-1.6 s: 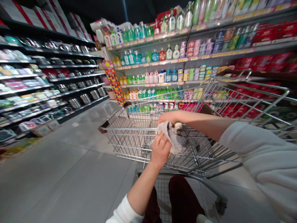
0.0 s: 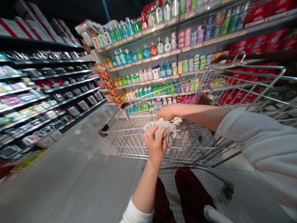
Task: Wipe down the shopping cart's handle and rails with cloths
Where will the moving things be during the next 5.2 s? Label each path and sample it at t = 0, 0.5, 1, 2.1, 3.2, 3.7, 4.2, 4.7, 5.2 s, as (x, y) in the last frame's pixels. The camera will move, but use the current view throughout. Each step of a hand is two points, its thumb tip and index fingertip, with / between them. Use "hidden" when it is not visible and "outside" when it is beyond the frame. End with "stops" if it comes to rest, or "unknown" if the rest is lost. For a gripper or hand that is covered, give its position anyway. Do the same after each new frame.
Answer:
gray fluffy cloth: (159, 128) (159, 148) (148, 133) (146, 136) (153, 137) (158, 142) (143, 134) (149, 154) (133, 144)
cream polka-dot cloth: (174, 121) (169, 125) (169, 124) (186, 117) (168, 119) stops
left hand: (163, 134)/(165, 128) (158, 153)/(161, 148) (151, 141)/(151, 134) (143, 139)/(143, 130) (150, 140)/(144, 129) (164, 148)/(165, 144) (148, 143)/(148, 134) (153, 157)/(155, 151) (140, 147)/(139, 143)
right hand: (165, 123)/(160, 125) (167, 121)/(160, 124) (167, 120)/(160, 123) (187, 114)/(180, 117) (168, 114)/(165, 115) (168, 116)/(163, 117) stops

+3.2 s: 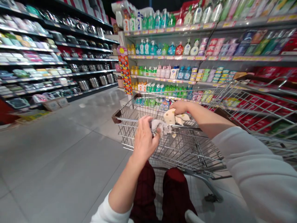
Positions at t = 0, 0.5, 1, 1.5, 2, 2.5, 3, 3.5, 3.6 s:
gray fluffy cloth: (160, 128) (160, 135) (151, 122) (147, 144) (137, 129) (127, 126) (126, 135) (139, 123) (140, 127)
left hand: (156, 129)/(154, 118) (163, 143)/(166, 139) (153, 132)/(155, 124) (150, 148)/(153, 143) (142, 134)/(142, 131) (131, 132)/(131, 127) (128, 140)/(129, 135) (143, 130)/(141, 120) (144, 135)/(143, 127)

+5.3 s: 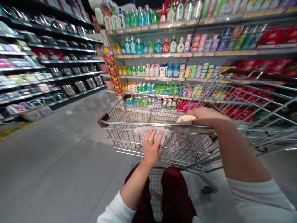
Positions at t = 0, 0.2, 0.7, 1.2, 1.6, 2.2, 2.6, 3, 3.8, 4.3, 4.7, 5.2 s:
gray fluffy cloth: (152, 133) (152, 145) (155, 124) (156, 142) (160, 119) (161, 142) (177, 121) (175, 134) (150, 127) (146, 134) (139, 121) (142, 138)
cream polka-dot cloth: hidden (186, 120) (182, 119) (180, 121) (181, 118) (180, 121) (183, 115) (180, 118) stops
left hand: (157, 141)/(162, 132) (152, 152)/(159, 145) (163, 135)/(165, 126) (156, 150)/(164, 144) (166, 132)/(172, 122) (163, 151)/(171, 144) (182, 136)/(189, 125) (180, 145)/(186, 139) (152, 137)/(158, 128) (148, 143)/(152, 135) (150, 132)/(149, 121) (144, 145)/(145, 143)

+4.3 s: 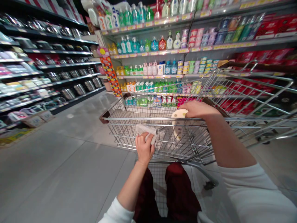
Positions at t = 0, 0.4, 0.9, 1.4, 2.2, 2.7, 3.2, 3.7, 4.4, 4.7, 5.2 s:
gray fluffy cloth: (147, 132) (139, 120) (143, 136) (140, 111) (136, 117) (145, 134) (150, 119) (156, 135) (161, 120) (159, 136) (167, 118)
left hand: (150, 141)/(152, 133) (150, 130)/(149, 119) (145, 144)/(147, 142) (145, 115)/(139, 108) (145, 119)/(142, 115) (147, 137)/(149, 134) (154, 128)/(154, 121) (158, 140)/(159, 138) (170, 130)/(172, 122) (163, 143)/(166, 139) (173, 129)/(175, 118)
right hand: (188, 116)/(182, 115) (187, 116)/(182, 115) (188, 115)/(182, 115) (187, 115)/(182, 115) (185, 115)/(182, 115) (186, 114)/(181, 115) (184, 115)/(180, 115) (186, 114)/(181, 114) (186, 115)/(180, 114) (186, 114)/(181, 114) (182, 115)/(179, 114)

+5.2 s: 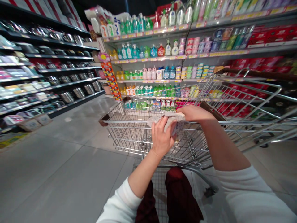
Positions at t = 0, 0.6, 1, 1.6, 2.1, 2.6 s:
gray fluffy cloth: (167, 122) (164, 140) (168, 131) (172, 134) (160, 132) (153, 138)
left hand: (173, 133)/(175, 123) (169, 147)/(170, 145) (171, 143)/(174, 135) (177, 142)/(180, 139) (166, 141)/(170, 136) (157, 145)/(158, 142)

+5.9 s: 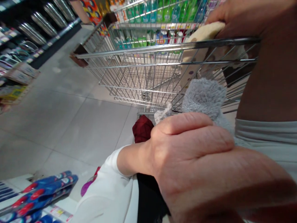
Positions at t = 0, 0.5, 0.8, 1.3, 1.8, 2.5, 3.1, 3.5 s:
gray fluffy cloth: hidden (205, 102) (207, 100) (159, 30) (163, 72) (130, 75) (134, 69) (139, 68)
cream polka-dot cloth: (200, 42) (199, 41) (199, 41) (198, 43) (196, 49) (162, 61) (207, 54) outside

